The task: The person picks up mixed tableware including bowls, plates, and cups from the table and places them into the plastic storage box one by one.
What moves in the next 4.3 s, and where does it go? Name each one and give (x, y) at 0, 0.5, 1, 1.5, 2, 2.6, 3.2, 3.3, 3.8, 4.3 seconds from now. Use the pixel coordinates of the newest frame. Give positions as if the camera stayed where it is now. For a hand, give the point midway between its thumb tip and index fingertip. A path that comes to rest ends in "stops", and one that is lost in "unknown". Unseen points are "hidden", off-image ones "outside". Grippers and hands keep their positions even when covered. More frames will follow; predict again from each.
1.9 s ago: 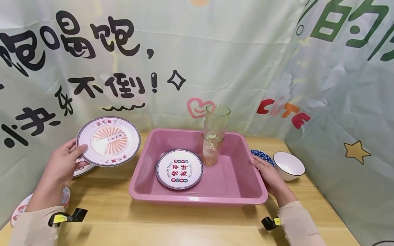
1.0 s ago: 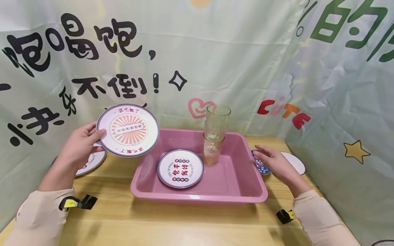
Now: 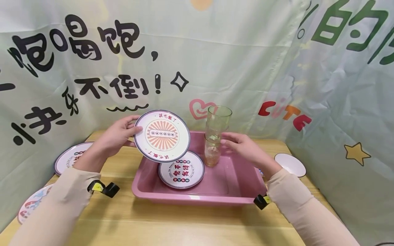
white plate with orange sunburst: (162, 136) (175, 140) (178, 139) (176, 143) (178, 148) (180, 154) (181, 159) (180, 160) (181, 165) (181, 167)
left hand: (145, 122) (159, 126) (163, 127) (162, 132) (166, 134) (169, 140) (167, 147) (167, 148) (167, 152) (169, 153)
right hand: (224, 139) (210, 139) (206, 139) (204, 144) (205, 153) (206, 159) (207, 163) (207, 165) (206, 169) (206, 168)

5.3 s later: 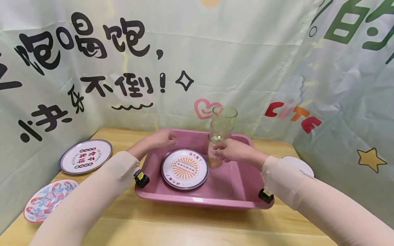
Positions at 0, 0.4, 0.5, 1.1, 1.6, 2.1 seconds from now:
left hand: (179, 142) (172, 136) (169, 135) (149, 133) (131, 134) (116, 137)
right hand: (218, 152) (226, 151) (228, 151) (246, 148) (259, 151) (266, 157)

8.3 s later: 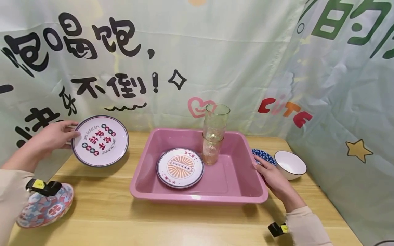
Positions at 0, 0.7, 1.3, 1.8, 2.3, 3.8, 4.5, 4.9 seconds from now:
white plate with red characters: (100, 141) (104, 133) (115, 131) (127, 130) (144, 131) (175, 138) (175, 142) (176, 146)
left hand: (82, 129) (85, 120) (97, 116) (108, 115) (125, 118) (159, 128) (161, 129) (164, 132)
right hand: (257, 158) (258, 155) (251, 146) (238, 142) (226, 137) (204, 135) (202, 143) (202, 150)

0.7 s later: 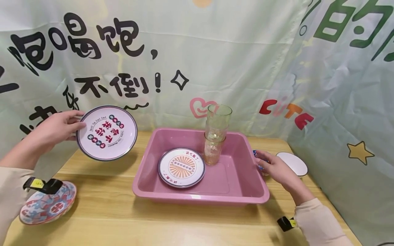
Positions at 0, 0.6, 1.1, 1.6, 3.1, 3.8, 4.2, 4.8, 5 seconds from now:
white plate with red characters: (107, 133) (118, 130) (130, 129) (146, 131) (177, 138) (177, 142) (178, 146) (180, 151) (180, 156)
left hand: (88, 119) (101, 115) (112, 115) (128, 117) (161, 127) (163, 129) (166, 132) (171, 136) (172, 140)
right hand: (259, 156) (252, 147) (239, 142) (228, 138) (206, 135) (204, 143) (204, 150) (206, 159) (205, 165)

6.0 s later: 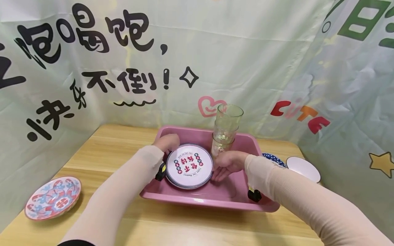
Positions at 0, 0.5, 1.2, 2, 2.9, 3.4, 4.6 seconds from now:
left hand: (177, 148) (179, 150) (180, 147) (179, 137) (160, 132) (154, 137) (160, 146)
right hand: (215, 173) (215, 175) (219, 170) (228, 153) (256, 147) (264, 150) (280, 156)

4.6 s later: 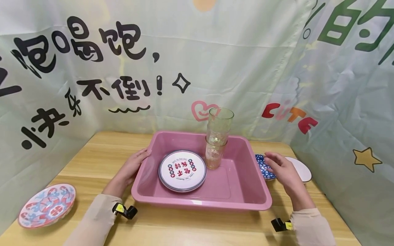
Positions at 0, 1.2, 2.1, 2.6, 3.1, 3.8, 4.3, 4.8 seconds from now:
right hand: (270, 156) (285, 161) (284, 165) (283, 171) (283, 173) (279, 174) (281, 171) (284, 168)

